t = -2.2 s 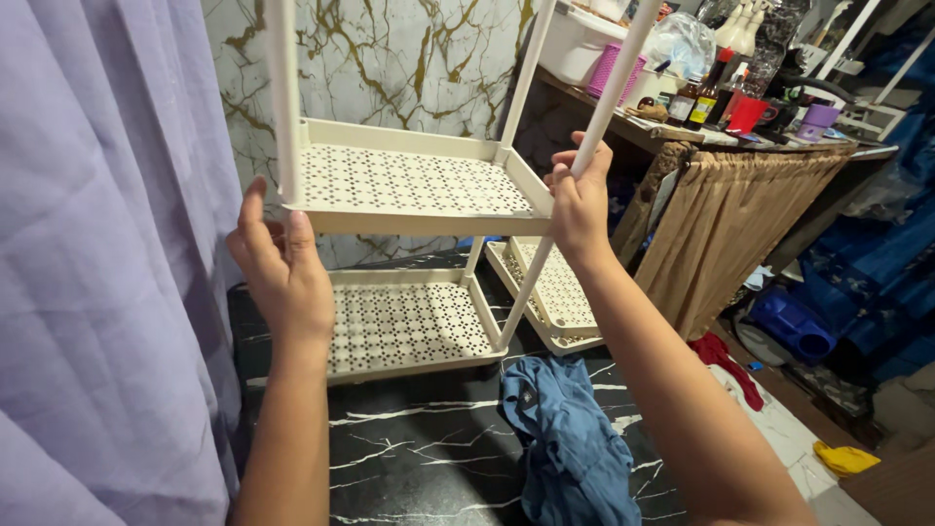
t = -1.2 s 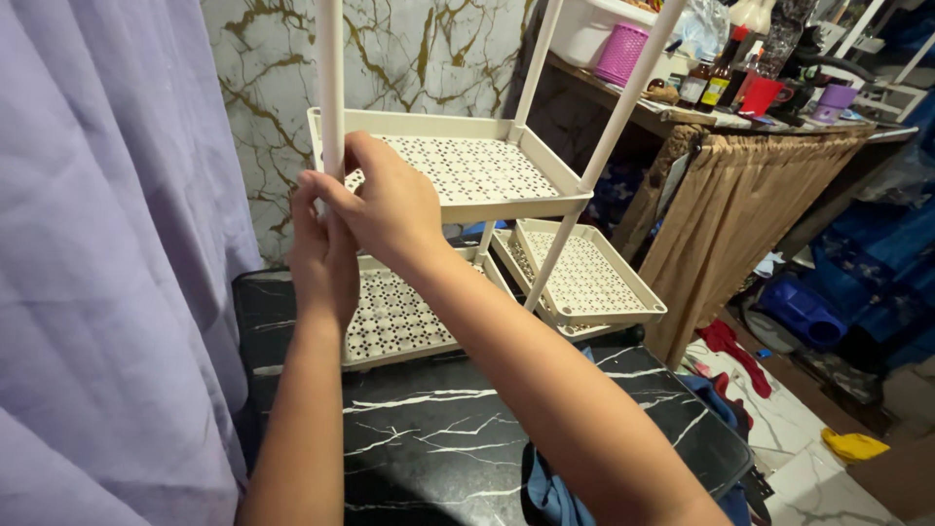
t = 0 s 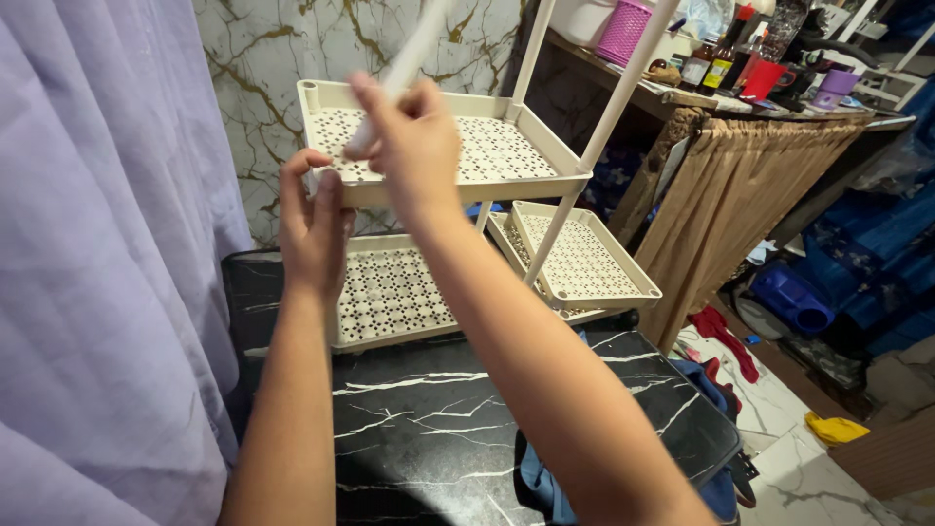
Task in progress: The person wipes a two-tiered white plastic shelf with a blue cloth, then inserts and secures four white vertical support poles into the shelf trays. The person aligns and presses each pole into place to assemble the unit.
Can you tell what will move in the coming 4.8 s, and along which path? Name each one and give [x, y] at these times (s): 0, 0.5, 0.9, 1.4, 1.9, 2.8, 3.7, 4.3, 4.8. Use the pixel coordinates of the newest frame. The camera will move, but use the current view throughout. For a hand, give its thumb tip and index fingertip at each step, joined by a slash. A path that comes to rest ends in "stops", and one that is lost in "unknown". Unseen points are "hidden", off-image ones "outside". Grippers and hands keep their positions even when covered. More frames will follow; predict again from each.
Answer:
white support pole: [418, 47] [386, 48] [376, 49] [353, 55] [303, 60] [364, 60] [319, 64] [325, 63] [339, 63]
right hand: [359, 82]/[372, 101] [310, 121]/[322, 118] [312, 129]/[326, 128] [310, 135]/[325, 123] [298, 148]/[310, 125] [322, 119]/[321, 127] [303, 138]/[319, 131] [308, 135]/[308, 120] [312, 134]/[319, 119]

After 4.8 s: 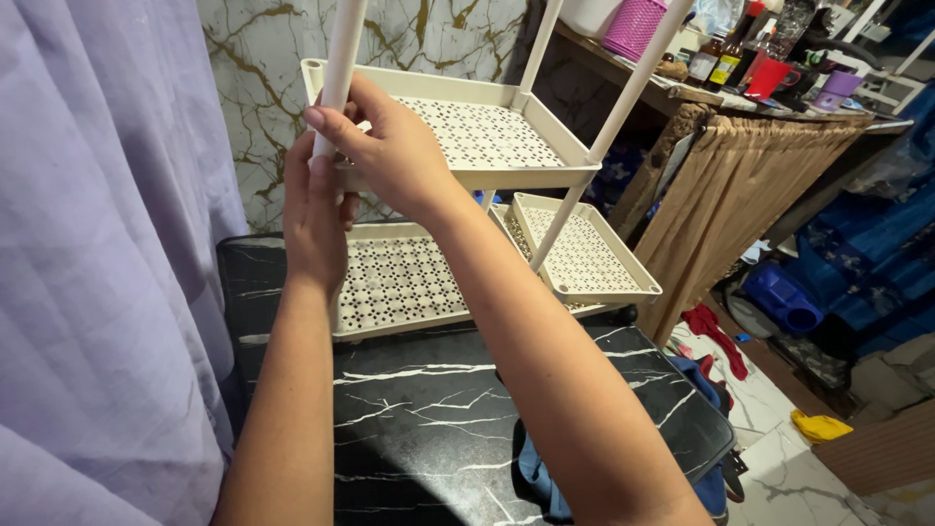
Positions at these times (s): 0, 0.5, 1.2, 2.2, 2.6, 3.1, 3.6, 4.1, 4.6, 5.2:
white support pole: [343, 44] [335, 40] [313, 43] [329, 44] [329, 44] [329, 45] [333, 49] stops
right hand: [314, 117]/[321, 102] [313, 120]/[324, 117] [304, 126]/[323, 107] [318, 126]/[331, 105] [316, 133]/[331, 124] [311, 132]/[344, 131] [315, 136]/[347, 132] [316, 133]/[344, 130] [316, 131]/[344, 130] [302, 126]/[357, 137]

